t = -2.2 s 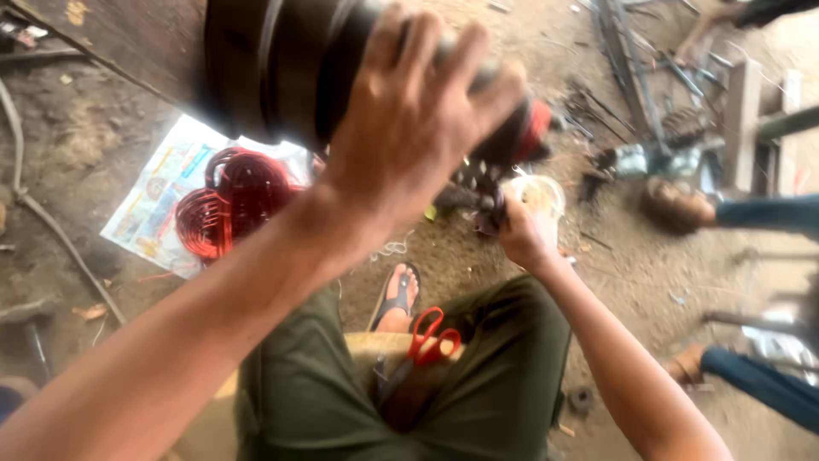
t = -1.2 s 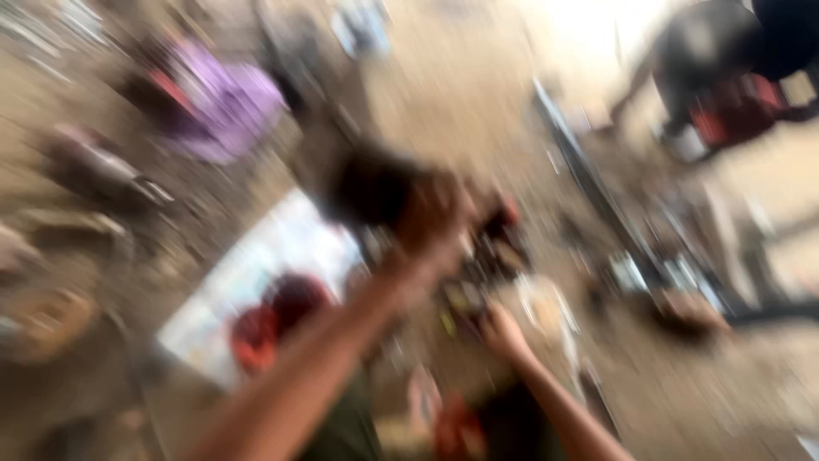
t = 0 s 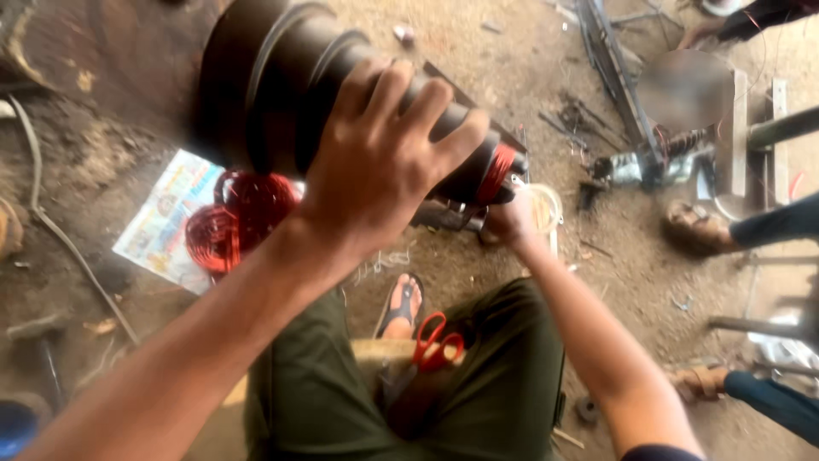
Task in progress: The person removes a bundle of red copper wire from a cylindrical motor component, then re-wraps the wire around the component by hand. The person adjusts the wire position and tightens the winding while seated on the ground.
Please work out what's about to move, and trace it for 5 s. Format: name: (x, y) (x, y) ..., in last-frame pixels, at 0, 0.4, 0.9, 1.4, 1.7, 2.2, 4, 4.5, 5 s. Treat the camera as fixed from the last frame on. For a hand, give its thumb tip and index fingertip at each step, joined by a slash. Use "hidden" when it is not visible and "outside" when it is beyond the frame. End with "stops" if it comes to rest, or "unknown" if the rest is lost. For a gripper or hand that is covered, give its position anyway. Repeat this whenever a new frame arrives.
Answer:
stepped metal coil winding form: (326, 109) (323, 77) (316, 125) (320, 84) (375, 127) (318, 116) (379, 112) (339, 85) (413, 109)
red copper wire winding: (498, 173) (497, 123) (506, 166) (501, 120) (554, 181) (512, 154) (562, 174) (517, 144) (579, 183)
small purple rag: (498, 273) (475, 267) (479, 270) (483, 274) (615, 86) (471, 234) (573, 104) (467, 250) (639, 99)
left hand: (447, 125)/(471, 110) (433, 95)/(463, 65) (441, 132)/(461, 123) (436, 95)/(465, 69) (485, 144)/(514, 129) (438, 128)/(466, 103) (493, 144)/(522, 117) (452, 119)/(483, 88) (518, 164)/(553, 134)
right hand: (482, 201)/(476, 191) (476, 262)/(471, 265) (508, 159)/(507, 151) (497, 267)/(492, 277) (608, 96)/(623, 114) (474, 238)/(474, 235) (574, 115)/(582, 119) (474, 252)/(475, 252) (656, 121)/(638, 136)

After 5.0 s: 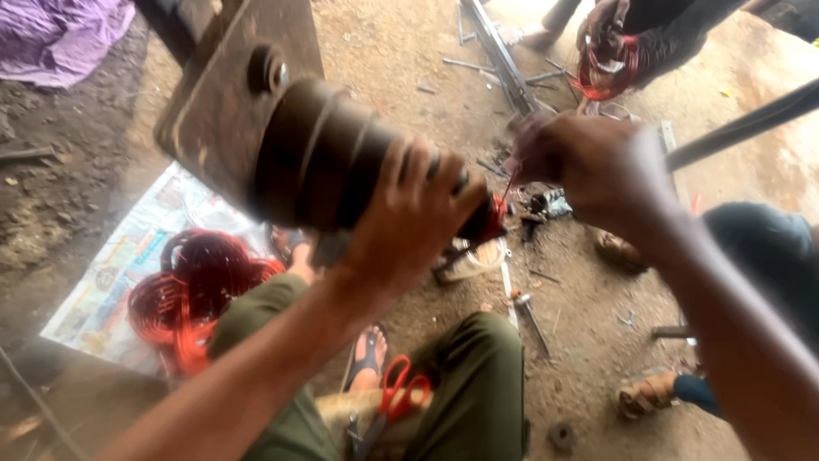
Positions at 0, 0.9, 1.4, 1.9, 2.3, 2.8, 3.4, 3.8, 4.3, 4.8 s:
stepped metal coil winding form: (352, 166) (343, 178) (331, 159) (341, 168) (338, 197) (306, 190) (360, 171) (372, 167) (356, 191) (341, 110)
red copper wire winding: (495, 215) (466, 198) (443, 188) (459, 180) (450, 186) (421, 178) (486, 186) (520, 219) (516, 244) (499, 151)
small purple rag: (527, 147) (444, 258) (434, 270) (428, 264) (427, 263) (420, 261) (433, 271) (477, 338) (483, 172) (435, 286)
left hand: (444, 204)/(466, 178) (427, 196)/(453, 169) (413, 180)/(442, 152) (416, 188)/(435, 134) (413, 223)/(440, 147) (385, 214)/(406, 154) (427, 181)/(443, 146) (432, 181)/(450, 153) (445, 215)/(457, 185) (424, 125)/(441, 85)
right hand: (542, 163)/(533, 175) (432, 255)/(431, 247) (437, 276)/(438, 270) (439, 263)/(434, 266) (437, 261)/(435, 262) (429, 266)/(429, 261) (443, 267)/(436, 264) (488, 321)/(479, 324) (471, 173)/(472, 173) (452, 278)/(447, 283)

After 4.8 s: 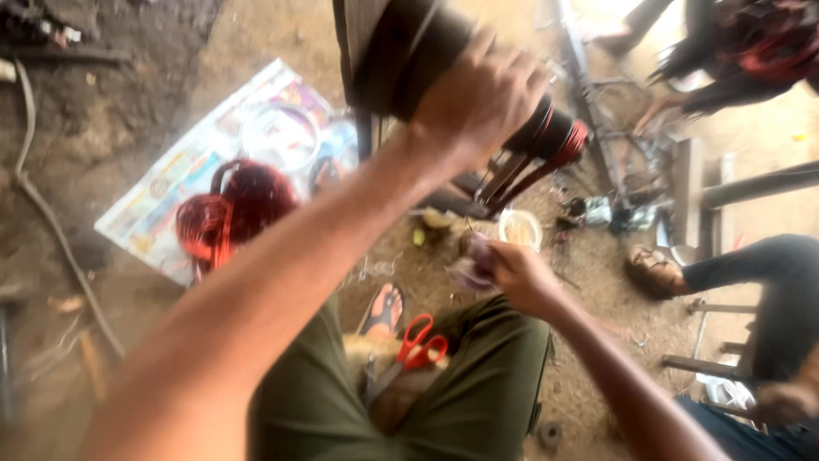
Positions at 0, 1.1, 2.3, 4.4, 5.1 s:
stepped metal coil winding form: (435, 70) (406, 62) (405, 81) (443, 90) (422, 122)
red copper wire winding: (569, 143) (547, 128) (537, 131) (564, 154) (554, 220)
small purple rag: (475, 261) (500, 272) (556, 235) (523, 270) hidden
left hand: (510, 101)/(539, 64) (466, 88)/(498, 60) (484, 107)/(502, 68) (520, 118)/(539, 80) (508, 160)/(526, 134)
right hand: (494, 257)/(486, 261) (506, 259)/(501, 268) (554, 224)/(534, 195) (524, 235)/(518, 265) (514, 194)/(521, 192)

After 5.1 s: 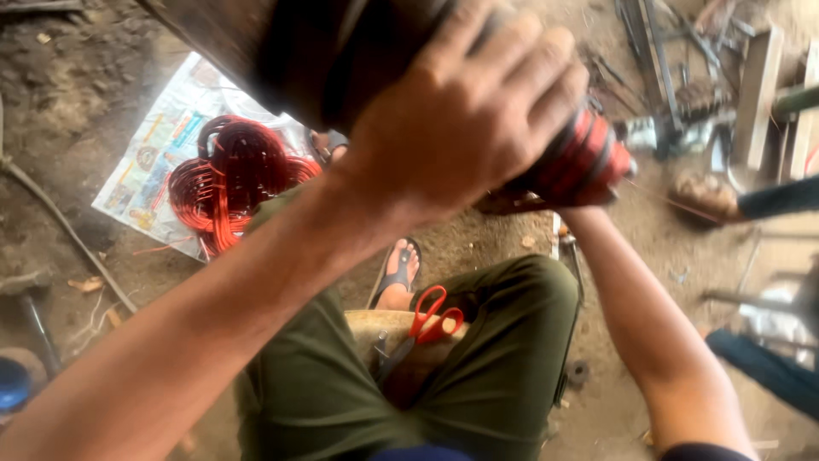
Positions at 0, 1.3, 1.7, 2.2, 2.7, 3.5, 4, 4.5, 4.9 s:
stepped metal coil winding form: (397, 64) (417, 64) (400, 58) (410, 65) (422, 66) (403, 20) outside outside (336, 32)
red copper wire winding: (589, 160) (452, 150) (467, 152) (485, 157) (482, 164) (544, 75) (600, 34) (587, 122) (567, 117)
small purple rag: hidden (505, 132) (510, 128) hidden hidden hidden (461, 232) (807, 75) (567, 27)
left hand: (524, 109)/(551, 68) (472, 96)/(524, 72) (484, 104)/(535, 70) (504, 105)/(540, 81) (504, 119)/(531, 94) unknown
right hand: (539, 130)/(548, 128) (498, 153)/(512, 138) (498, 154)/(509, 129) (503, 160)/(511, 137) (494, 171)/(507, 142) (472, 158)/(475, 148) (487, 231)/(478, 228) outside/(783, 88) (545, 25)/(580, 30)

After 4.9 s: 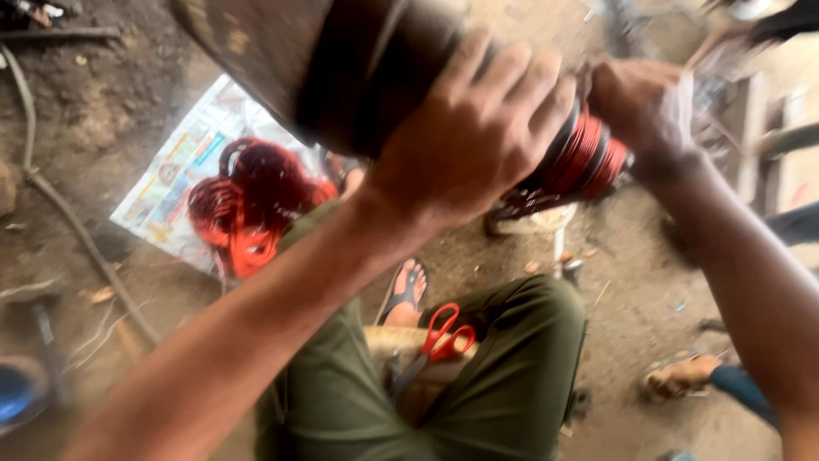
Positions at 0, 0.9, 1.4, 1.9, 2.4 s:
stepped metal coil winding form: (422, 90) (429, 94) (402, 93) (418, 70) (458, 89)
red copper wire winding: (586, 156) (524, 181) (464, 217) (544, 124) (619, 180)
small purple rag: (586, 87) (532, 83) (490, 160) (472, 238) (727, 57)
left hand: (538, 121)/(557, 78) (526, 120)/(556, 82) (488, 132)/(511, 102) (482, 89)/(542, 46) (556, 136)/(592, 91)
right hand: (569, 85)/(597, 89) (518, 77)/(521, 83) (499, 168)/(493, 147) (484, 243)/(476, 233) (723, 69)/(740, 98)

